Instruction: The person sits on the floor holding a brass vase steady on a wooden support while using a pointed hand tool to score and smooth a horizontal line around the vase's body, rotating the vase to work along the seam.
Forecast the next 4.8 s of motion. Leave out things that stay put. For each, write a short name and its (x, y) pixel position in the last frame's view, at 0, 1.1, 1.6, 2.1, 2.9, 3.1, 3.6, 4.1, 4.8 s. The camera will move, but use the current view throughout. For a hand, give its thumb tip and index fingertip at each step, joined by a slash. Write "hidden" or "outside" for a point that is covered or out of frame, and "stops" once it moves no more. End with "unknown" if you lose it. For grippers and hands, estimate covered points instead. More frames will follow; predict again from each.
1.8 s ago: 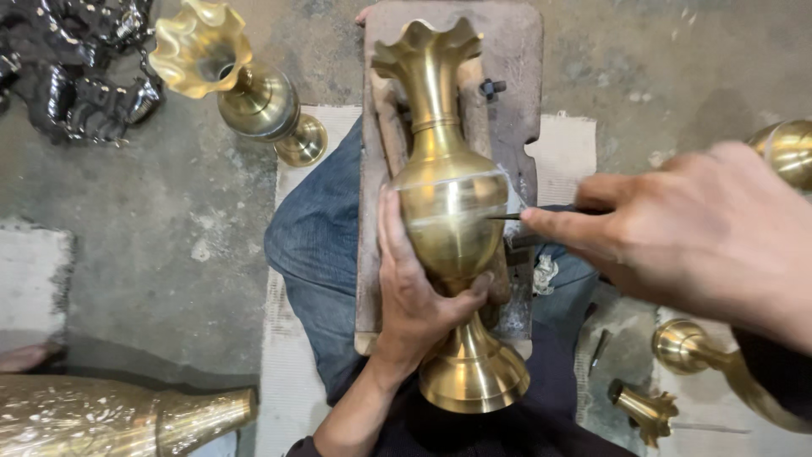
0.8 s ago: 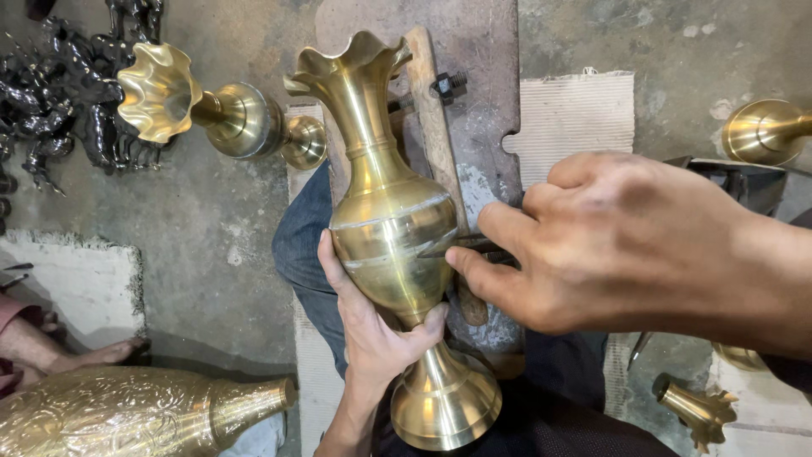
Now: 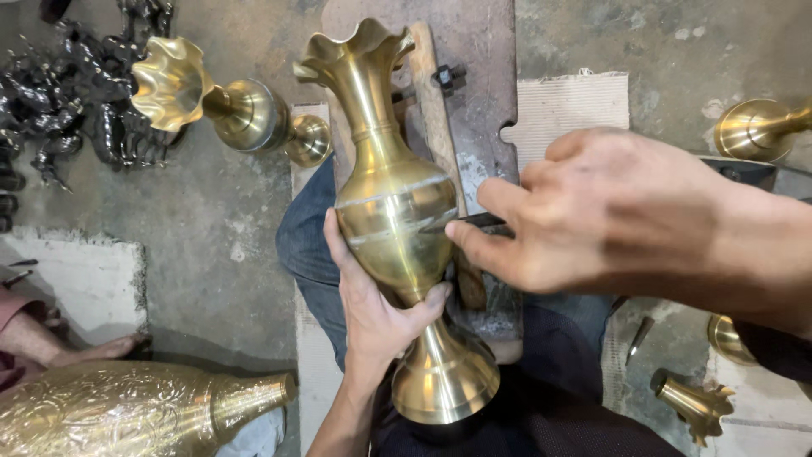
brass vase with fluted rim: (397, 222) (421, 205) (407, 212) (404, 215) (407, 215) (396, 215) (400, 215) stops
black metal divider compass: (486, 223) (576, 218) (532, 240) (515, 247) (500, 249) (483, 248) (472, 251) (470, 253) (519, 280)
left hand: (443, 288)/(322, 205) (438, 302)/(340, 221) (454, 274)/(452, 229) (451, 287)/(447, 240) (453, 288)/(454, 245) (455, 279)/(382, 232) (457, 283)/(324, 208) (462, 278)/(332, 207) (451, 279)/(326, 204)
right hand: (508, 217)/(461, 213) (567, 231)/(582, 169) (523, 268)/(515, 200) (521, 283)/(512, 216) (511, 287)/(495, 223) (498, 288)/(481, 226) (530, 303)/(460, 233) (519, 319)/(453, 246) (500, 303)/(495, 249)

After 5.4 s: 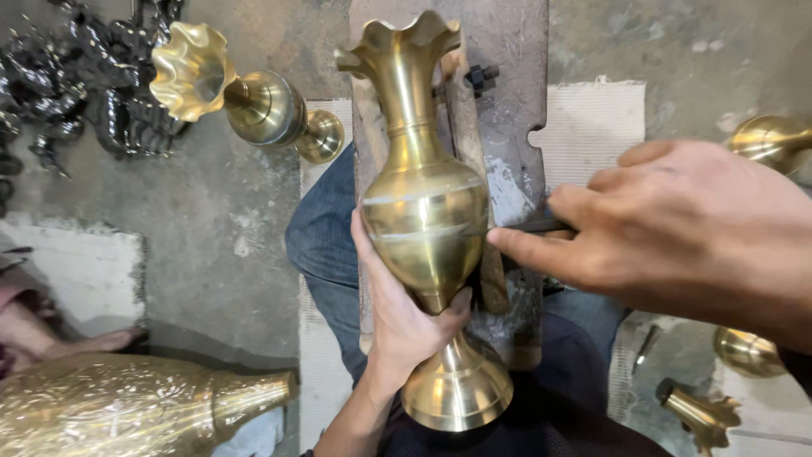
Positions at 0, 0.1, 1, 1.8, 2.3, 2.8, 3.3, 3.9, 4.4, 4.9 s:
brass vase with fluted rim: (425, 222) (422, 225) (411, 234) (414, 221) (427, 211) (427, 216) (435, 212) (427, 219) stops
black metal divider compass: (539, 226) (537, 231) (509, 235) (572, 259) (608, 252) (585, 248) (552, 250) (526, 256) (523, 257) (500, 246)
left hand: (463, 294)/(347, 211) (459, 294)/(347, 212) (450, 301)/(343, 217) (451, 297)/(351, 223) (446, 300)/(355, 221) (457, 300)/(373, 233) (472, 298)/(484, 241) (461, 302)/(473, 249) (459, 306)/(472, 250) (471, 296)/(340, 215)
right hand: (594, 232)/(495, 225) (589, 232)/(501, 229) (546, 230)/(487, 236) (591, 288)/(542, 224) (603, 266)/(595, 226) (573, 282)/(594, 215) (560, 294)/(552, 221) (544, 292)/(528, 232) (540, 294)/(525, 240) (565, 301)/(523, 238)

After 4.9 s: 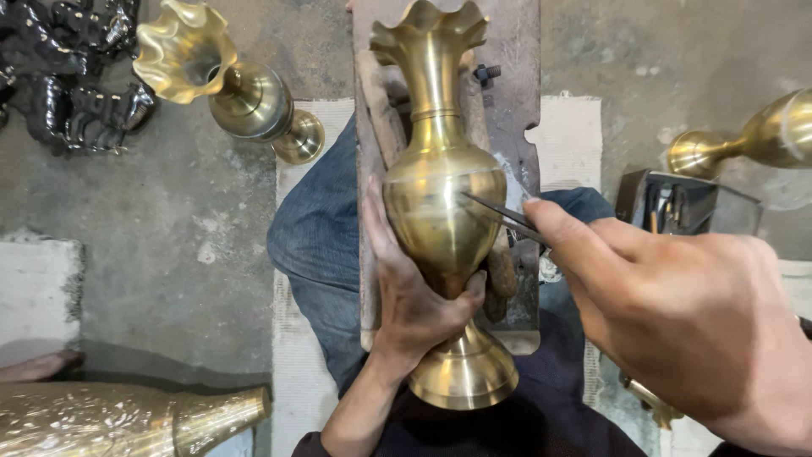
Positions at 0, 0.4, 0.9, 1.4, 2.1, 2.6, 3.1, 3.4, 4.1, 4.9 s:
brass vase with fluted rim: (444, 203) (452, 201) (452, 199) (454, 201) (452, 204) (450, 202) (450, 203) (447, 201) (435, 207) (430, 211)
black metal divider compass: (523, 223) (522, 235) (510, 233) (515, 225) (489, 234) (475, 232) (494, 231) (556, 247) (534, 212) (535, 213)
left hand: (481, 280)/(360, 198) (487, 273)/(375, 187) (492, 271)/(380, 186) (495, 279)/(382, 184) (494, 279)/(378, 188) (495, 280)/(381, 185) (488, 281)/(378, 186) (483, 275)/(371, 186) (461, 279)/(363, 191) (461, 279)/(358, 191)
right hand: (584, 270)/(546, 214) (570, 290)/(517, 225) (573, 297)/(517, 224) (579, 281)/(535, 223) (530, 286)/(517, 232) (523, 276)/(499, 222) (515, 271)/(512, 241) (532, 275)/(542, 218) (582, 216)/(513, 208) (553, 208)/(517, 213)

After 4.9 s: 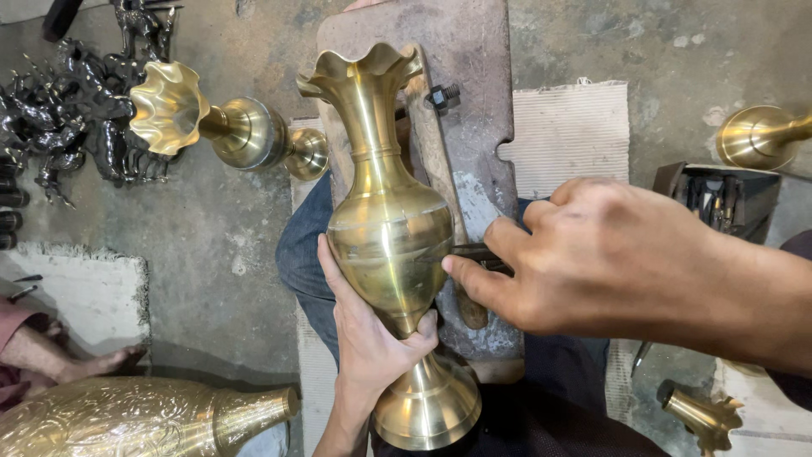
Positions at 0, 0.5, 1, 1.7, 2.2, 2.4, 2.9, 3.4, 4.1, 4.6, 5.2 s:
brass vase with fluted rim: (391, 244) (390, 245) (389, 244) (393, 240) (406, 228) (403, 235) (400, 240) (409, 236) stops
black metal divider compass: (480, 254) (474, 255) (472, 251) (579, 267) (588, 290) (566, 273) (516, 279) (496, 283) (503, 279) (501, 279) (490, 277)
left hand: (429, 311)/(314, 231) (426, 315)/(317, 230) (427, 316)/(317, 228) (426, 318)/(342, 224) (423, 309)/(334, 236) (409, 319)/(359, 225) (443, 308)/(420, 282) (443, 305)/(442, 264) (447, 301)/(448, 264) (448, 302)/(449, 264) (441, 302)/(447, 265)
right hand: (499, 249)/(461, 254) (504, 248)/(460, 258) (494, 253)/(451, 255) (572, 307)/(539, 239) (581, 323)/(573, 257) (584, 274)/(568, 250) (543, 282)/(526, 248) (504, 313)/(485, 250) (508, 314)/(490, 250) (509, 317)/(490, 252) (496, 312)/(480, 248)

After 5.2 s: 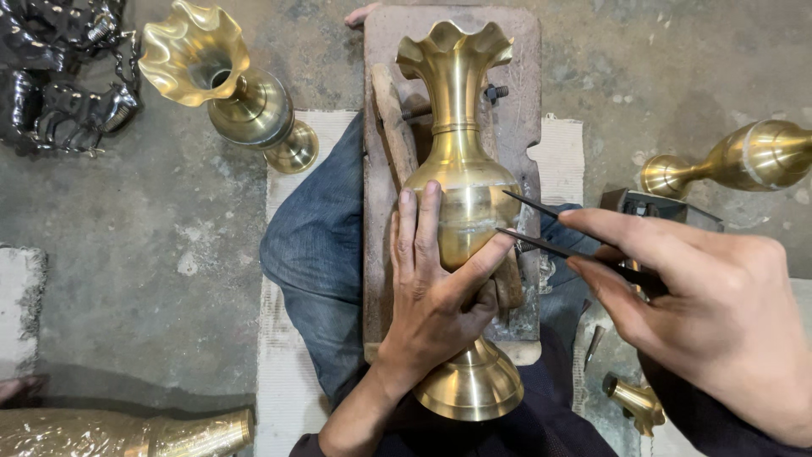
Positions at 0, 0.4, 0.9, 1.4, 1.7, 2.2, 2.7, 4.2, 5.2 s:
brass vase with fluted rim: (462, 213) (462, 217) (469, 213) (468, 212) (468, 214) (464, 214) (465, 219) (447, 226) (429, 234)
black metal divider compass: (580, 241) (533, 235) (520, 249) (515, 249) (522, 250) (521, 246) (509, 256) (522, 235) (514, 229)
left hand: (480, 285)/(508, 242) (493, 293)/(383, 192) (506, 287)/(400, 198) (505, 289)/(400, 197) (506, 289)/(399, 197) (495, 289)/(390, 195) (494, 289)/(391, 197) (475, 298)/(382, 204) (465, 298)/(368, 212)
right hand: (579, 275)/(576, 214) (586, 276)/(562, 223) (581, 303)/(528, 231) (563, 298)/(524, 238) (579, 303)/(529, 240) (554, 289)/(541, 236) (552, 309)/(526, 235) (588, 246)/(531, 240) (562, 270)/(542, 249)

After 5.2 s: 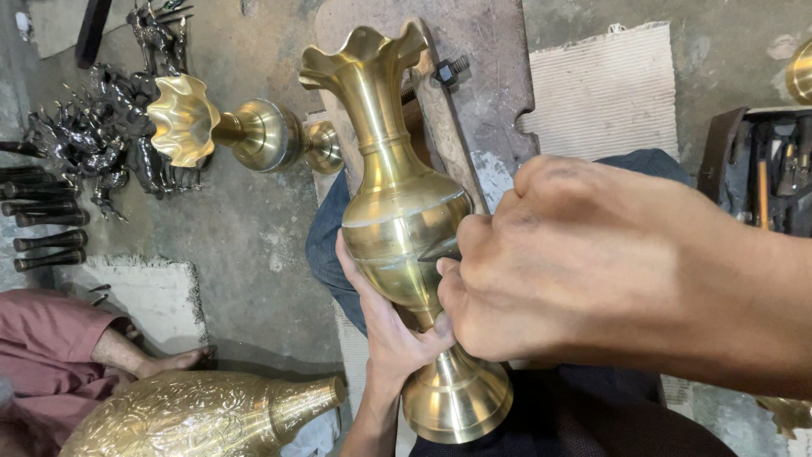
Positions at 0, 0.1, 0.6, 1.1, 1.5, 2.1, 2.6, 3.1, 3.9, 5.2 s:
brass vase with fluted rim: (407, 239) (408, 239) (406, 234) (418, 215) (432, 209) (413, 212) (407, 216) (411, 215) (431, 214) (444, 217)
black metal divider compass: (447, 248) (447, 248) (504, 236) (649, 252) (614, 284) (599, 341) (599, 341) (599, 341) hidden hidden
pointed engraving tool with brown handle: (696, 324) (696, 324) (696, 324) (696, 324) (696, 324) (696, 324) (690, 295) (750, 269) (514, 217) (532, 233)
left hand: (456, 301)/(340, 228) (457, 302)/(340, 228) (461, 299)/(337, 228) (452, 302)/(407, 222) (465, 295)/(385, 224) (452, 309)/(379, 240) (445, 308)/(373, 238) (451, 306)/(372, 237) (463, 306)/(385, 223) (475, 316)/(389, 231)
right hand: (527, 282)/(499, 259) (520, 282)/(516, 265) (571, 251)/(511, 223) (630, 269)/(665, 229) (594, 299)/(635, 269) (639, 317)/(643, 317) (666, 276)/(690, 273) (774, 270)/(767, 243) (468, 234)/(514, 157) (445, 242)/(481, 274)

